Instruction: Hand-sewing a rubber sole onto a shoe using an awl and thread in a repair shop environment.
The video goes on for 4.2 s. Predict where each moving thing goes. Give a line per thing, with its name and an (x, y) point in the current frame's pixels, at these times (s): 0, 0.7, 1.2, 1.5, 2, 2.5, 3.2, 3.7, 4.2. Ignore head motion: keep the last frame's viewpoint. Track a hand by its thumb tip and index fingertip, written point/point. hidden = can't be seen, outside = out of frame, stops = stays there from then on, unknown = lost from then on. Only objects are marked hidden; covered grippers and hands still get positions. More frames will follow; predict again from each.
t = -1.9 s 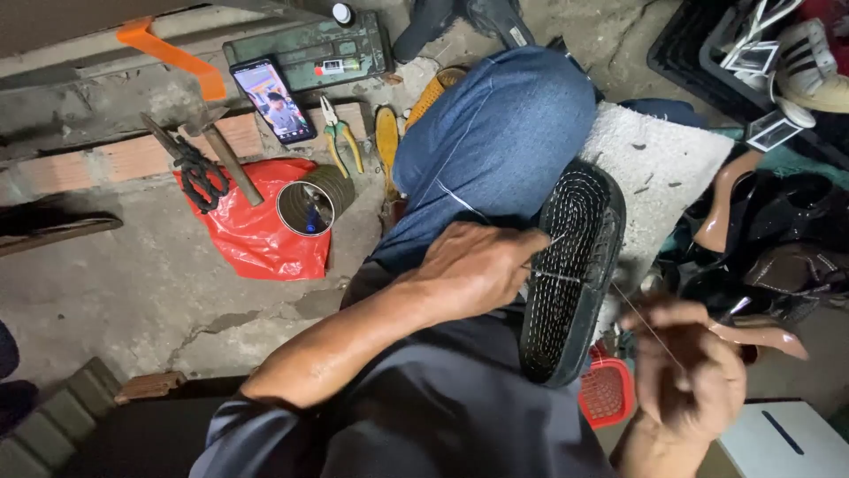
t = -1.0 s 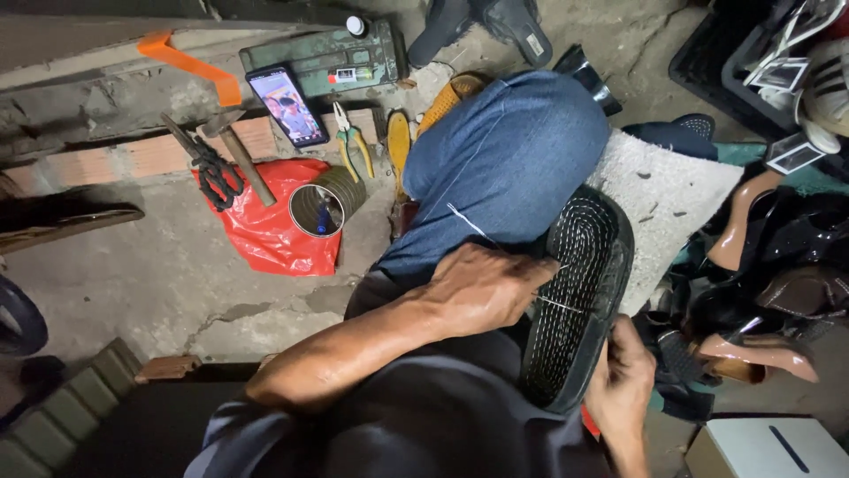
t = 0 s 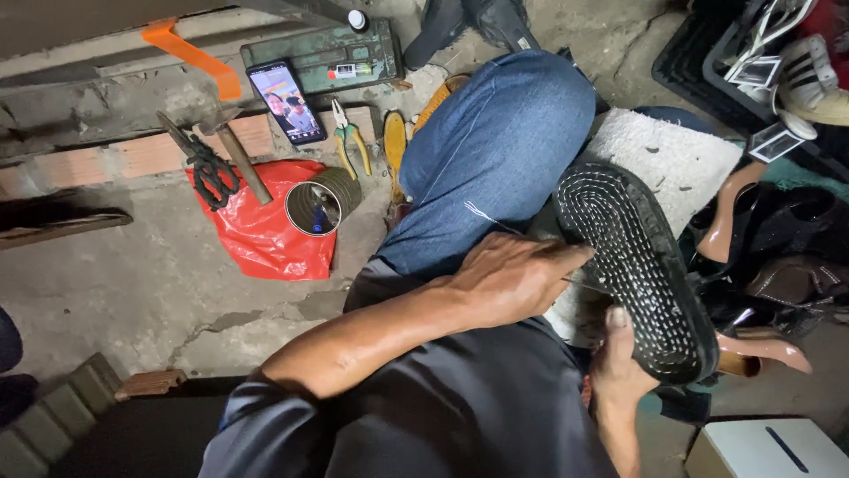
black stitched rubber-soled sandal: (634, 272) (635, 258) (631, 256) (626, 255) (632, 286) (624, 276) (581, 289) (569, 287) (570, 287)
wooden-handled sewing awl: (560, 276) (585, 262) (602, 264) (598, 260) (557, 252) (561, 252) hidden hidden (459, 222)
white sewing thread: (497, 223) (498, 211) (496, 207) (492, 204) (557, 219) (558, 215) (550, 216) stops
left hand: (560, 278)/(592, 248) (571, 284)/(600, 267) (575, 277)/(617, 269) (571, 276)/(613, 268) (542, 270)/(592, 252) (537, 258)/(602, 246) (561, 246)/(546, 237) (532, 258)/(536, 257) (529, 258)/(536, 260)
right hand: (618, 310)/(641, 301) (648, 305)/(630, 299) (654, 302)/(608, 303) (637, 302)/(626, 293) (613, 321)/(655, 299) (602, 311)/(645, 290) (603, 354)/(608, 311) (595, 308)/(595, 300) (594, 297)/(592, 278)

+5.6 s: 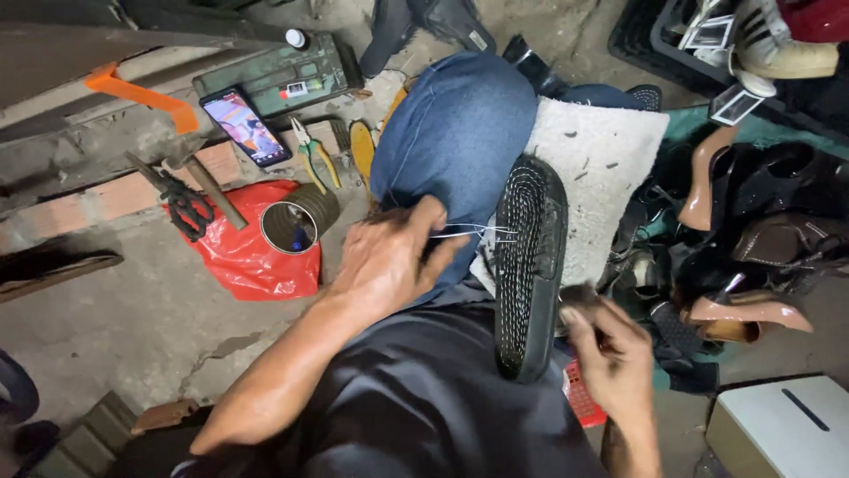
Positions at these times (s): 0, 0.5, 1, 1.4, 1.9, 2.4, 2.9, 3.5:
wooden-handled sewing awl: (438, 235) (478, 262) (479, 315) (463, 259) (411, 277) (477, 272) (486, 261) (391, 265)
white sewing thread: (475, 228) (465, 216) (440, 238) (493, 214) (476, 239) (500, 231) (506, 234) (479, 241)
left hand: (462, 241)/(436, 224) (487, 259)/(502, 229) (491, 304)/(461, 303) (476, 236)/(493, 214) (428, 273)/(440, 256) (487, 252)/(482, 262) (491, 258)/(483, 249) (407, 274)/(413, 267)
right hand: (569, 314)/(565, 328) (527, 379)/(582, 270) (511, 339)/(533, 290) (521, 337)/(550, 324) (609, 308)/(594, 301) (573, 284)/(593, 254) (556, 285)/(563, 277) (609, 296)/(613, 310)

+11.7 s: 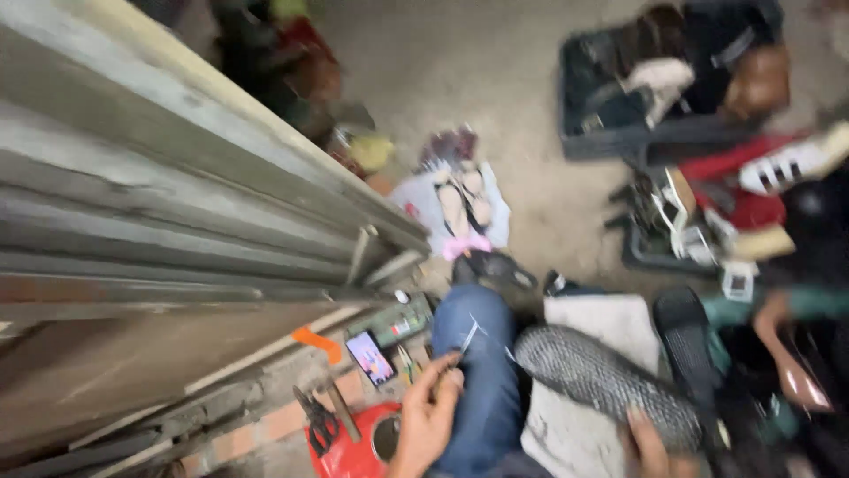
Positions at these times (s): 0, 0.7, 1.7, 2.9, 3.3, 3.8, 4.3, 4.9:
black stitched rubber-soled sandal: hidden (627, 380) (627, 381) (593, 404) (591, 398) (597, 403) (615, 408) (642, 416)
wooden-handled sewing awl: (444, 372) (546, 407) (560, 394) (537, 396) (539, 392) (539, 408) (562, 425) (585, 436)
white sewing thread: hidden (505, 345) (504, 347) (511, 342) (509, 340) (508, 341) (514, 341) (530, 346)
left hand: (456, 376)/(461, 359) (542, 418)/(555, 409) (552, 409)/(571, 399) (540, 411)/(562, 388) (545, 408)/(566, 383) (487, 389)/(500, 369) (355, 368)/(350, 351) (356, 348)/(352, 340)

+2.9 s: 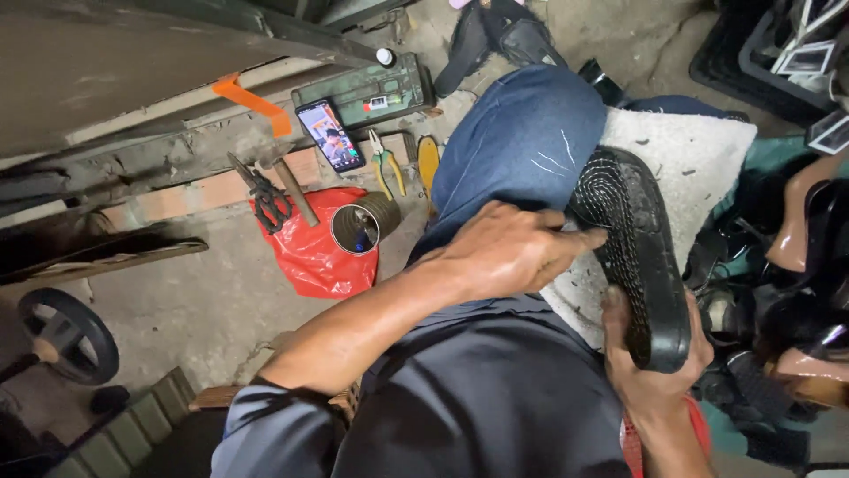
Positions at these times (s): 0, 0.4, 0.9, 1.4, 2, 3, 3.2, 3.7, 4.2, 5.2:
black stitched rubber-soled sandal: (634, 256) (636, 249) (643, 257) (650, 261) (667, 267) (632, 260) (602, 260) (580, 266) (568, 270) (575, 266)
wooden-handled sewing awl: (568, 236) (568, 229) (556, 244) (569, 262) (583, 270) (550, 242) (520, 236) (511, 241) (509, 240) (518, 236)
white sewing thread: (557, 159) (552, 155) (549, 156) (550, 154) (561, 162) (552, 157) (550, 155) (541, 153) (541, 153) (662, 297)
left hand: (566, 254)/(606, 233) (572, 250)/(611, 226) (514, 224)/(534, 196) (306, 143)/(299, 118) (307, 115)/(301, 103) (411, 185)/(415, 186) (466, 196)/(463, 174) (536, 247)/(549, 246) (530, 245)/(535, 258) (536, 247)/(542, 258)
right hand: (614, 295)/(666, 285) (615, 287)/(660, 283) (632, 291)/(669, 274) (642, 296)/(668, 271) (651, 304)/(690, 289) (606, 299)/(661, 265) (555, 311)/(624, 276) (575, 363)/(602, 296) (599, 280)/(614, 253) (707, 323)/(700, 314)

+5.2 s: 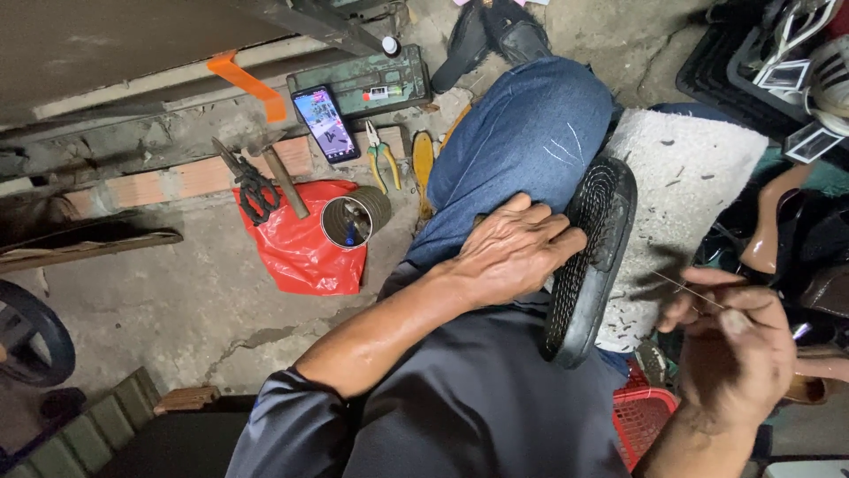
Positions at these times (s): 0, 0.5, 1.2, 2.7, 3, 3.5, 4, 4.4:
wooden-handled sewing awl: (533, 230) (534, 230) (534, 230) (499, 247) (516, 242) (542, 269) (541, 275) (556, 279)
white sewing thread: (683, 288) (564, 146) (564, 144) (545, 233) (566, 238) (575, 238) (573, 250) (578, 249)
left hand: (552, 241)/(558, 252) (556, 239)/(558, 251) (560, 239)/(563, 246) (534, 250)/(498, 248) (541, 246)/(523, 243) (552, 263)/(561, 237) (568, 276)/(543, 264) (574, 278)/(562, 273)
right hand: (719, 316)/(713, 307) (626, 268)/(626, 250) (618, 279)/(639, 230) (632, 303)/(646, 248) (660, 326)/(660, 306) (653, 321)/(673, 292) (597, 301)/(613, 298) (596, 305)/(601, 316)

